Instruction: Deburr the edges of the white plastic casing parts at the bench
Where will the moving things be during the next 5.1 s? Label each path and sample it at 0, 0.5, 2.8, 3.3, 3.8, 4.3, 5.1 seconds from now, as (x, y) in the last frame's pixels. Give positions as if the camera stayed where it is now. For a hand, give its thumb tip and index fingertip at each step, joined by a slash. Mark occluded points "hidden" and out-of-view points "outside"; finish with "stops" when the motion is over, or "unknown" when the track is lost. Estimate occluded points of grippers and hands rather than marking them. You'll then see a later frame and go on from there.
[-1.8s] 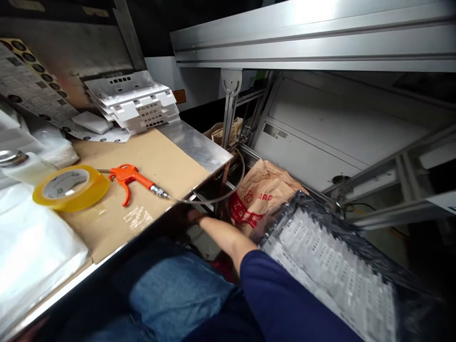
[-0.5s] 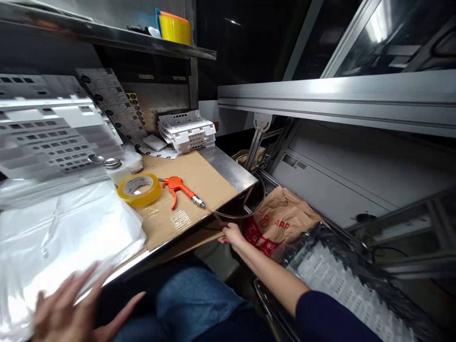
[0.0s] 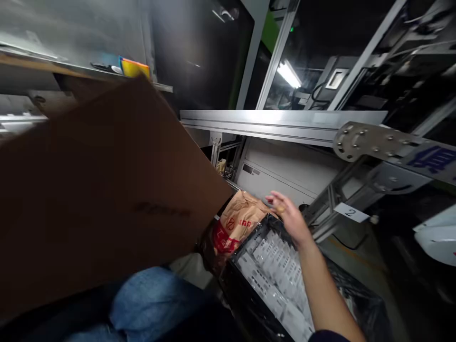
brown cardboard sheet: (202, 243) (267, 237) hidden hidden hidden hidden hidden
white plastic casing: hidden hidden hidden (66, 149) outside (7, 217) (16, 231)
right hand: (275, 202)/(270, 193) (335, 241)/(345, 238) unknown

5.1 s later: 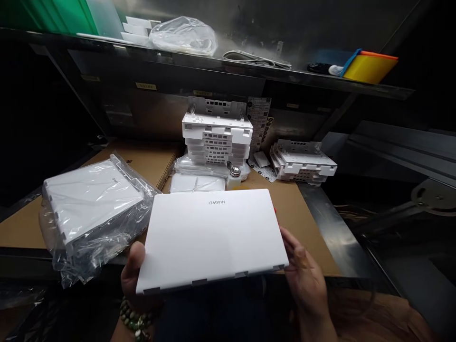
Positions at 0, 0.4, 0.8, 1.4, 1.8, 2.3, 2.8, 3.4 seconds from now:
white plastic casing: (212, 237) (210, 245) (206, 243) (211, 249) (220, 252) (188, 235) (187, 223) (188, 225)
small white wiping pad: (243, 201) (243, 201) (243, 201) (243, 201) (243, 201) (249, 196) (244, 188) (159, 281)
left hand: (133, 243)/(166, 233) (119, 252)/(164, 233) (176, 237)/(178, 224) (193, 256)/(190, 251) (172, 278)/(191, 261) (156, 244)/(167, 229) (150, 217)/(169, 206) (159, 217)/(182, 195)
right hand: (295, 247)/(281, 228) (282, 268)/(269, 247) (270, 262)/(264, 243) (260, 251)/(253, 238) (260, 256)/(256, 240) (249, 205)/(244, 197) (241, 191)/(239, 188) (164, 287)/(153, 276)

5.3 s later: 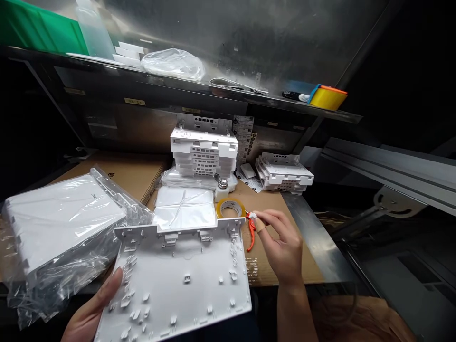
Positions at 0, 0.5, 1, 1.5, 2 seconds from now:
white plastic casing: (180, 280) (184, 280) (177, 287) (177, 298) (199, 282)
small white wiping pad: (252, 218) (234, 224) (184, 241) (163, 242) (215, 212)
left hand: (132, 279)/(142, 263) (152, 280)/(144, 255) (159, 282)/(145, 250) (170, 273)/(162, 252) (175, 269)/(165, 245)
right hand: (259, 221)/(254, 214) (239, 229)/(236, 221) (195, 241)/(187, 238) (174, 240)/(164, 235) (220, 214)/(215, 211)

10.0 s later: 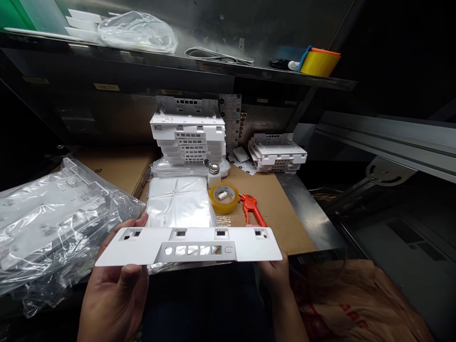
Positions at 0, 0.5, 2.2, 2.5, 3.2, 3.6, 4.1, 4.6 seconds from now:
white plastic casing: (191, 247) (195, 250) (198, 230) (194, 234) (188, 250) (196, 251) (155, 233) (167, 231)
small white wiping pad: (223, 195) (223, 195) (223, 195) (223, 195) (223, 195) (223, 195) (220, 195) (214, 165)
left hand: (133, 252)/(135, 223) (140, 260)/(135, 225) (114, 277)/(131, 262) (118, 272)/(134, 265) unknown
right hand: (256, 246)/(247, 232) (252, 244)/(248, 228) (270, 245)/(255, 229) (272, 253)/(255, 233) (257, 243)/(247, 231) (249, 241)/(240, 231) (225, 195)/(222, 195) (216, 165)/(214, 163)

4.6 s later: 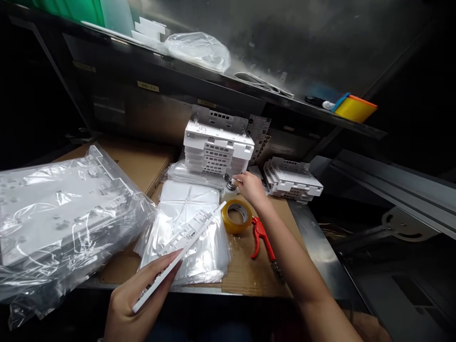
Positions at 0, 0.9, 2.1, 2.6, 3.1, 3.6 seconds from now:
white plastic casing: (184, 249) (184, 252) (185, 253) (184, 252) (184, 247) (179, 262)
small white wiping pad: (234, 181) (198, 234) (206, 231) (225, 208) (168, 267) (224, 242)
right hand: (237, 182)/(234, 179) (201, 243)/(196, 246) (209, 237)/(204, 238) (230, 209)/(227, 209) (181, 267)/(172, 272) (231, 243)/(227, 242)

